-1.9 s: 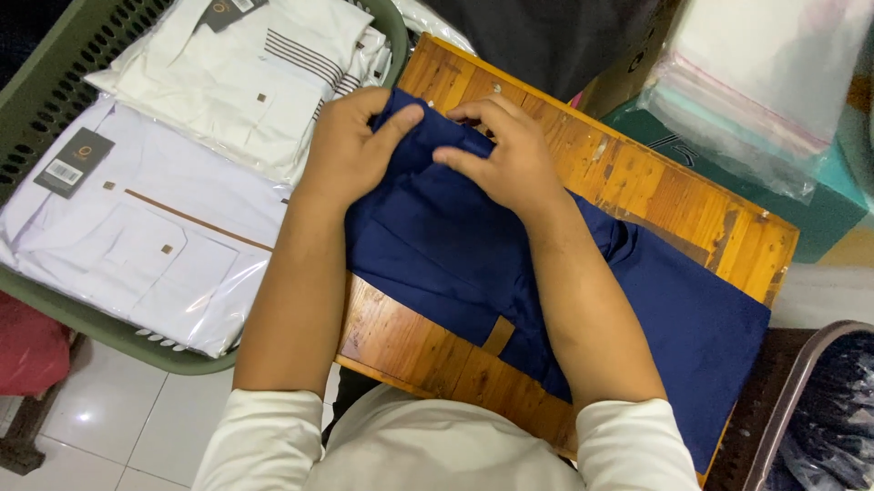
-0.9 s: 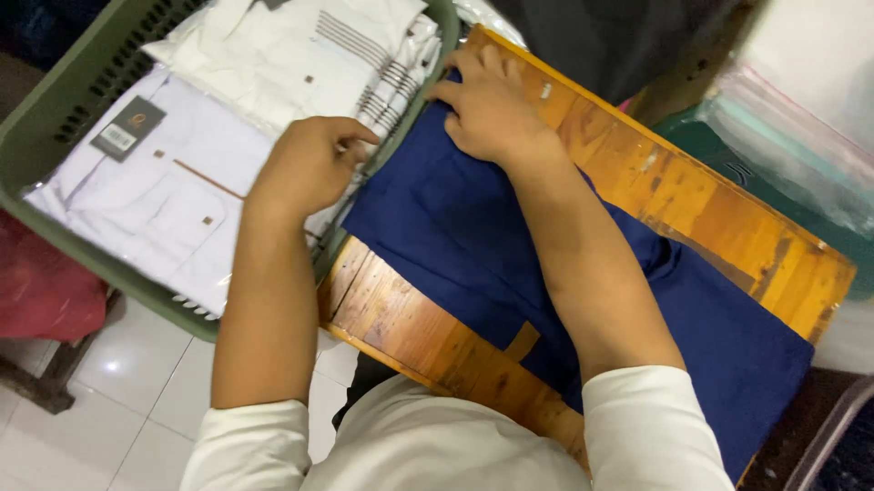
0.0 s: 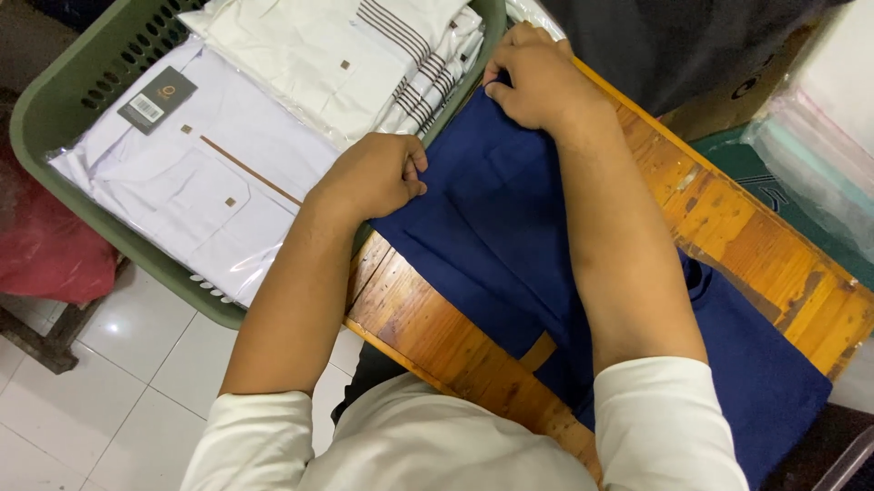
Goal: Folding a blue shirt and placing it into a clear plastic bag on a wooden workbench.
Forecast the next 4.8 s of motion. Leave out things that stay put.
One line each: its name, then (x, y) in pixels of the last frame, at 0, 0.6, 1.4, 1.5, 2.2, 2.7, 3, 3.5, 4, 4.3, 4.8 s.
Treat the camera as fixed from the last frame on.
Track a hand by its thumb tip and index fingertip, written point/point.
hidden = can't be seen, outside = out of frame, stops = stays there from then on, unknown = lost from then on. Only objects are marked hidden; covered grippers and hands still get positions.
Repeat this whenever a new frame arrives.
navy blue shirt: (560, 266) (611, 296) (599, 287) (602, 291) (578, 268) (603, 270) (614, 278) (613, 263) (602, 265) (605, 265) (615, 283)
left hand: (420, 190)/(422, 174) (467, 287)/(505, 243) (388, 226)/(381, 197) (383, 229)/(378, 198) (380, 242)/(386, 234) (445, 276)/(455, 255) (401, 244)/(409, 207) (392, 217)/(381, 203) (437, 236)/(436, 218) (440, 237)/(441, 216) (421, 208)/(426, 168)
right hand: (490, 89)/(486, 86) (664, 374)/(707, 327) (446, 289)/(431, 264) (436, 256)/(420, 230) (428, 234)/(437, 225) (469, 252)/(452, 225) (449, 204)/(445, 201) (432, 173)/(436, 169) (419, 154)/(444, 152) (470, 194)/(492, 143) (459, 260)/(489, 216)

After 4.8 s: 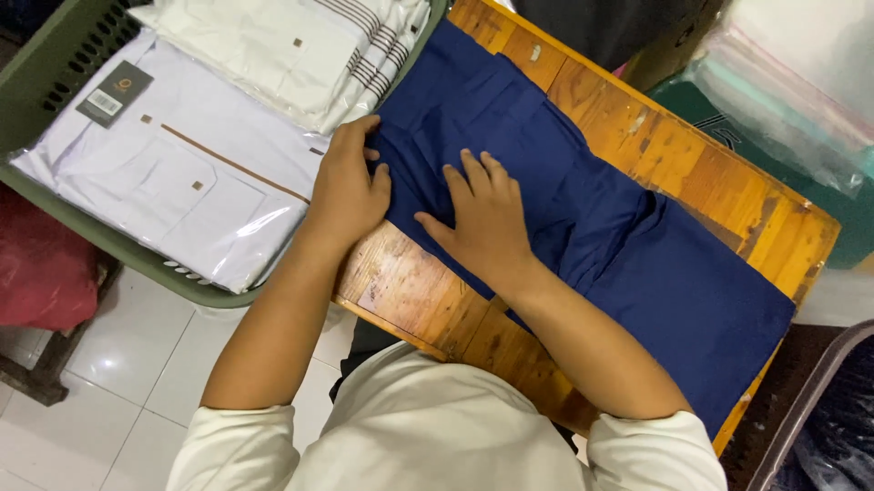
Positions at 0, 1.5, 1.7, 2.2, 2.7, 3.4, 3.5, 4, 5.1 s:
navy blue shirt: (574, 218) (566, 226) (572, 227) (570, 234) (568, 240) (595, 245) (598, 244) (572, 207) (478, 165)
left hand: (381, 169)/(380, 128) (381, 153)/(370, 117) (379, 156)/(384, 129) (557, 280)/(582, 246) (566, 294)/(565, 245) (594, 314)/(615, 278) (598, 323)/(610, 285) (571, 238)/(593, 221) (397, 114)/(367, 110)
right hand: (425, 218)/(448, 170) (389, 202)/(397, 207) (390, 235)/(393, 209) (729, 356)/(762, 355) (734, 356)/(757, 366) (788, 373)/(828, 347) (812, 370)/outside (717, 213)/(738, 181) (637, 161)/(644, 144)

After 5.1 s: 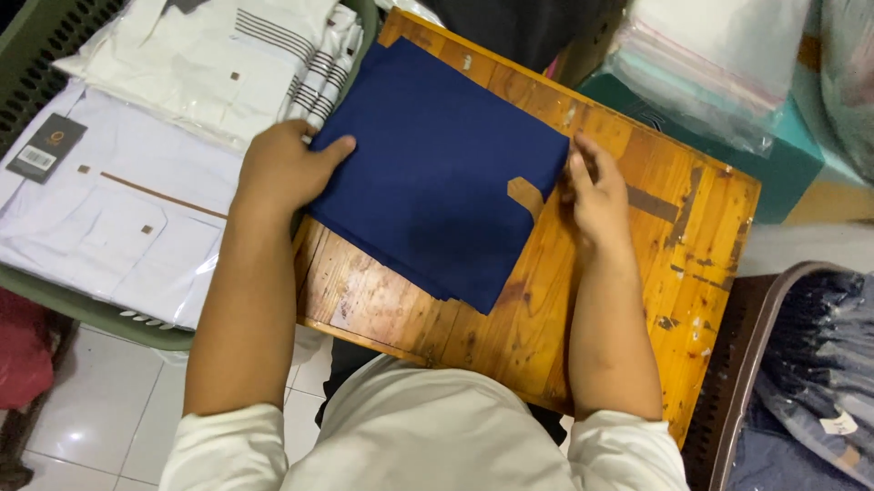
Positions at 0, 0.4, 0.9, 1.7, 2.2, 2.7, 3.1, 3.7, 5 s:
navy blue shirt: (430, 175) (431, 166) (421, 169) (467, 191) (474, 196) (486, 197) (478, 201) (479, 201) (488, 201)
left hand: (344, 135)/(315, 135) (348, 118)/(338, 118) (316, 128)/(304, 123) (387, 238)/(391, 168) (464, 241)/(434, 156) (478, 133)/(458, 100) (412, 85)/(396, 109) (475, 155)/(454, 109) (474, 233)/(442, 192)
right hand: (574, 151)/(578, 135) (540, 130)/(545, 138) (526, 120)/(560, 114) (560, 188)/(587, 146) (493, 267)/(532, 194) (581, 151)/(580, 142) (550, 110)/(550, 116) (505, 156)/(520, 110) (560, 185)/(568, 190)

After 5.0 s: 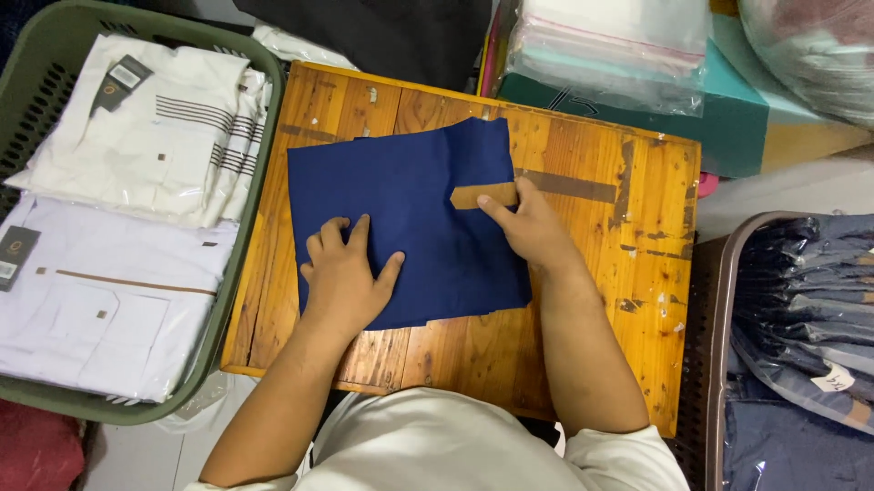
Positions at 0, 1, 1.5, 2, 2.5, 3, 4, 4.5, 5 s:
navy blue shirt: (410, 222) (421, 247) (407, 256) (408, 256) (411, 255) (412, 256) (413, 256) (414, 259) (472, 282)
left hand: (398, 257)/(364, 223) (303, 177)/(353, 185) (308, 197)/(313, 183) (346, 245)/(348, 225) (382, 245)/(359, 194) (348, 233)/(353, 200) (354, 218)/(359, 207) (347, 247)/(322, 214) (426, 258)/(391, 220)
right hand: (476, 193)/(492, 194) (425, 361)/(394, 343) (485, 239)/(507, 217) (487, 240)/(501, 239) (488, 235)/(506, 224) (495, 230)/(504, 228) (494, 228)/(506, 225) (487, 225)/(511, 209) (538, 257)/(554, 253)

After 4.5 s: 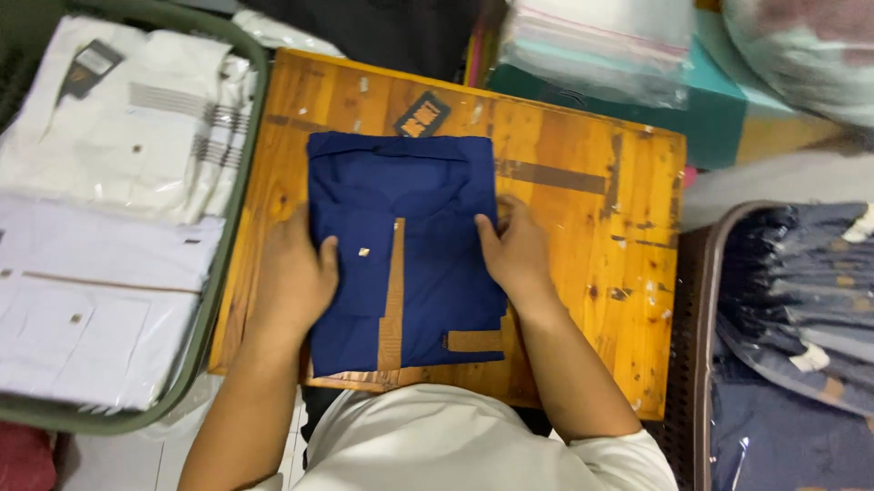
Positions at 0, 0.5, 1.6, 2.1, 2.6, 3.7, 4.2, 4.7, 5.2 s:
navy blue shirt: (406, 252) (463, 274) (461, 279) (466, 278) (465, 276) (468, 277) (467, 278) (469, 273) (471, 272)
black hang tag: (422, 116) (422, 116) (482, 250) (475, 253) (484, 247) (472, 253) stops
left hand: (336, 241)/(309, 207) (417, 251)/(381, 213) (427, 229)/(438, 217) (454, 239)/(458, 234) (438, 232)/(441, 229) (478, 249)/(477, 200) stops
right hand: (478, 217)/(502, 201) (530, 249)/(544, 245) (488, 254)/(482, 250) (478, 279)/(495, 260) (478, 274)/(480, 266) (490, 272)/(484, 254) (599, 98)/(606, 81) (617, 60)/(630, 60) (590, 64)/(597, 23)

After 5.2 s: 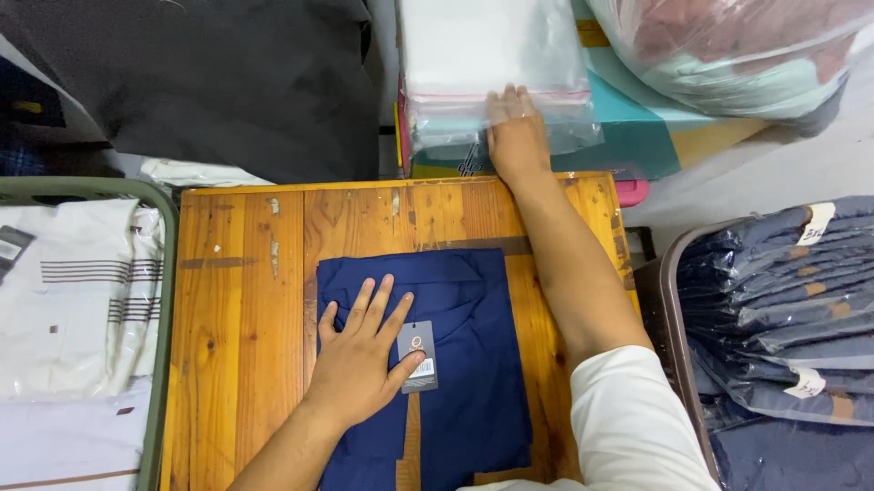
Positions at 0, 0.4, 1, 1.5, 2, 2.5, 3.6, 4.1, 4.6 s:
navy blue shirt: (423, 368) (423, 367) (421, 367) (422, 378) (421, 398) stops
clear plastic bag: hidden hidden (493, 59) (497, 73) (497, 210) (531, 293) (503, 300) (438, 267) (404, 224)
left hand: (424, 350)/(411, 293) (422, 351)/(409, 293) (421, 349)/(408, 292) (423, 352)/(410, 295) (429, 335)/(403, 287) (443, 343)/(424, 294) (437, 332)/(420, 269) (375, 295)/(353, 246) (317, 234)/(288, 183)
right hand: (499, 123)/(493, 86) (519, 107)/(510, 105) (518, 118)/(508, 115) (495, 157)/(499, 161) (442, 273)/(446, 268) (478, 399)/(477, 396) (508, 384)/(512, 383) (520, 298)/(534, 272) (505, 177)/(490, 181)

